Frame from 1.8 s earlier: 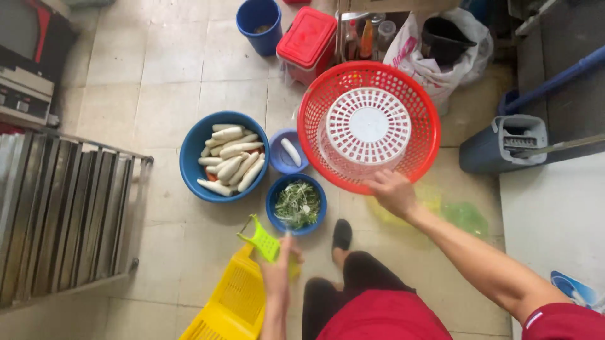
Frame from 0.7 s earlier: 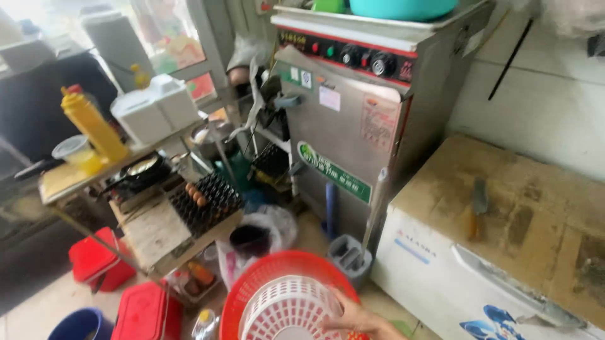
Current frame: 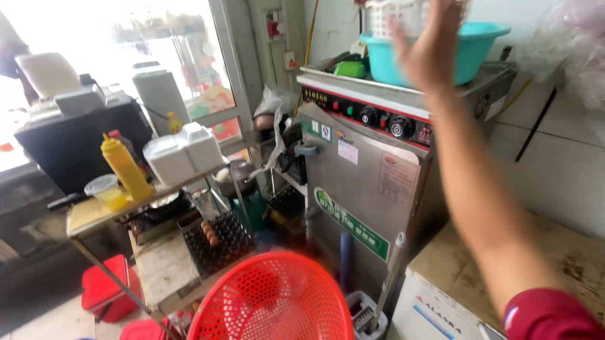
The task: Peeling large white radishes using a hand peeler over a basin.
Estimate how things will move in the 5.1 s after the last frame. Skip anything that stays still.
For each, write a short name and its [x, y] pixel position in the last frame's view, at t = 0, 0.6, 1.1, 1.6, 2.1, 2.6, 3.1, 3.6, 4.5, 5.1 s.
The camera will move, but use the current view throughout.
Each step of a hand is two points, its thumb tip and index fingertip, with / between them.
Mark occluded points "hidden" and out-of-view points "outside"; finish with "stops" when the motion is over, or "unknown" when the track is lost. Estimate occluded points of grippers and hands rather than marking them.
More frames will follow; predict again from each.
right hand: [357, 91]/[380, 52] outside outside outside outside outside outside outside outside outside

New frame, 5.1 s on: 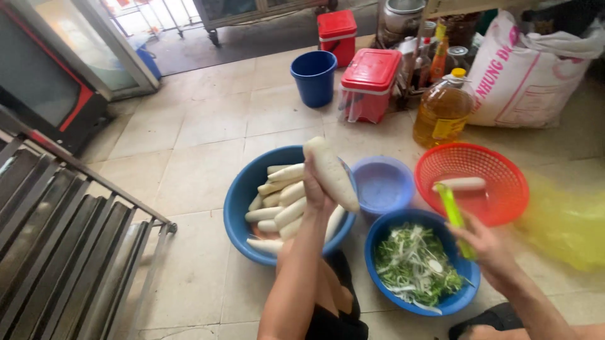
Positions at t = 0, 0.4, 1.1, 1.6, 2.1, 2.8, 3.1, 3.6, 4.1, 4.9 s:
lime green hand peeler: [455, 219] [444, 211] [462, 204] [442, 242] [473, 201] [454, 259] [477, 203] [441, 255] [481, 201] [462, 252]
thick tapered white radish: [331, 174] [405, 200] [419, 225] [417, 198] [433, 213] [416, 191] [437, 212] [426, 196] [439, 211] [423, 187]
left hand: [308, 153]/[322, 150] [397, 163]/[422, 169] [426, 192]/[442, 197] [415, 169]/[437, 175] [434, 182]/[456, 182] [410, 168]/[437, 172] [442, 184]/[458, 179] [424, 172]/[434, 169] [445, 184]/[464, 178] [420, 165]/[443, 171]
right hand: [451, 225]/[447, 210] [436, 224]/[450, 203] [453, 216]/[470, 197] [436, 252]/[452, 229] [462, 211]/[483, 192] [443, 268]/[460, 246] [466, 215]/[486, 195] [435, 262]/[453, 240] [470, 212]/[491, 192] [447, 261]/[465, 238]

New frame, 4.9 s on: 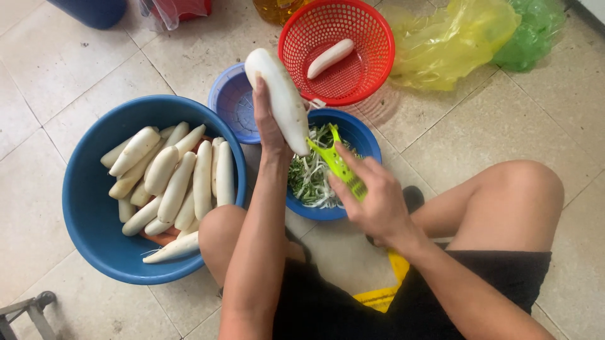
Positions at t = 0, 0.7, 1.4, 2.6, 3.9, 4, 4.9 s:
lime green hand peeler: [338, 161] [326, 145] [332, 92] [335, 87] [325, 128] [326, 175] [333, 89]
thick tapered white radish: [279, 99] [298, 108] [306, 122] [307, 118] [300, 106] [285, 98] [306, 113]
left hand: [254, 83]/[284, 73] [279, 90]/[290, 74] [291, 100]/[312, 78] [293, 97]/[311, 69] [286, 91]/[293, 73] [267, 84]/[278, 71] [292, 95]/[303, 76]
right hand: [330, 180]/[335, 144] [322, 161]/[329, 123] [325, 112]/[337, 75] [329, 105]/[339, 66] [322, 149]/[329, 110] [323, 189]/[327, 152] [326, 114]/[335, 76]

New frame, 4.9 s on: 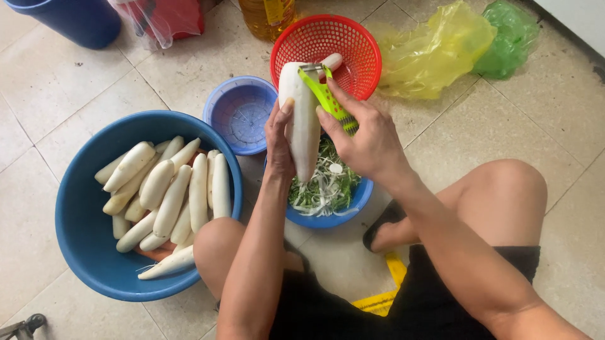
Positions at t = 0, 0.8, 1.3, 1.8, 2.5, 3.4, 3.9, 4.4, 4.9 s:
lime green hand peeler: [326, 96] [320, 94] [319, 179] [323, 116] [315, 151] [326, 89] [335, 179] [324, 91] [330, 196]
thick tapered white radish: [301, 120] [296, 119] [279, 108] [290, 112] [282, 109] [300, 118] [274, 103] [300, 119] [263, 104]
left hand: [286, 103]/[296, 85] [278, 103]/[302, 88] [258, 92]/[277, 84] [271, 95]/[293, 82] [266, 94]/[281, 79] [282, 101]/[304, 89] [246, 89]/[279, 82] [282, 103]/[303, 87] [237, 91]/[270, 81]
right hand: [320, 121]/[328, 84] [314, 114]/[323, 75] [316, 195]/[319, 157] [318, 137]/[327, 99] [315, 167]/[318, 128] [320, 109]/[329, 71] [329, 197]/[334, 161] [319, 111]/[329, 71] [327, 209]/[329, 174]

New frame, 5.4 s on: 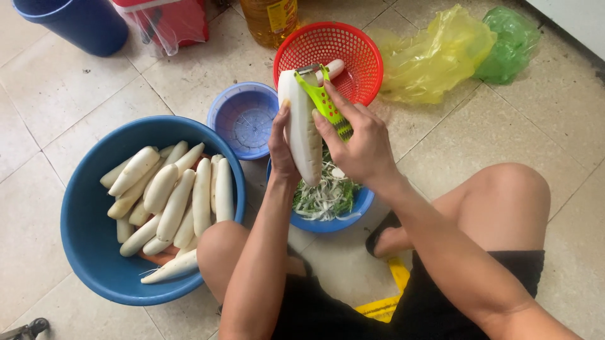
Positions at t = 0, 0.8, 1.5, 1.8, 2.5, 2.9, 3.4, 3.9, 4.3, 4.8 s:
lime green hand peeler: [322, 99] [334, 156] [329, 101] [328, 100] [321, 166] [325, 158] [328, 105] [330, 190] [328, 128] [325, 161]
thick tapered white radish: [302, 126] [283, 113] [301, 125] [299, 125] [289, 117] [290, 116] [306, 127] [280, 113] [298, 119] [295, 117]
left hand: [283, 107]/[307, 89] [261, 95]/[289, 87] [286, 106]/[301, 86] [286, 104]/[301, 87] [277, 99]/[285, 83] [273, 96]/[285, 86] [287, 101]/[314, 81] [255, 95]/[269, 84] [276, 102]/[301, 88] [280, 103]/[286, 88]
right hand: [317, 121]/[329, 81] [331, 174]/[336, 138] [323, 117]/[333, 81] [323, 117]/[332, 80] [319, 181]/[324, 144] [326, 175]/[332, 140] [322, 125]/[333, 89] [326, 205]/[331, 169] [324, 148]/[333, 111] [322, 176]/[329, 139]

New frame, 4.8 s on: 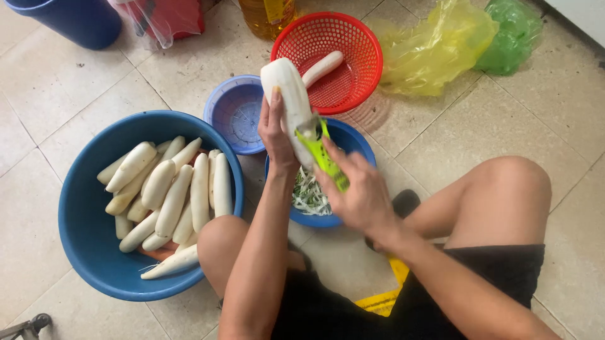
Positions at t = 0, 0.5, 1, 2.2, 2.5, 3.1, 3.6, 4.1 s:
lime green hand peeler: [322, 155] [351, 163] [346, 144] [360, 133] [372, 118] [366, 125] [323, 126] [319, 137]
thick tapered white radish: [289, 110] [288, 119] [313, 137] [218, 139] [317, 91] [321, 64] stops
long cylindrical white radish: [222, 186] [222, 186] [222, 186] [222, 186] [222, 186] [222, 186] [198, 186] [260, 142]
left hand: [275, 95]/[281, 80] [263, 100]/[281, 95] [293, 120]/[300, 117] [233, 144]/[232, 144] [324, 109]/[313, 95] [230, 174]/[219, 191] [203, 189]/[184, 184] [221, 97]/[255, 101]
right hand: [319, 170]/[326, 132] [344, 181]/[347, 148] [344, 158]/[349, 129] [354, 145]/[359, 125] [363, 131]/[370, 109] [361, 136]/[367, 113] [326, 141]/[324, 116] [323, 157]/[319, 125]

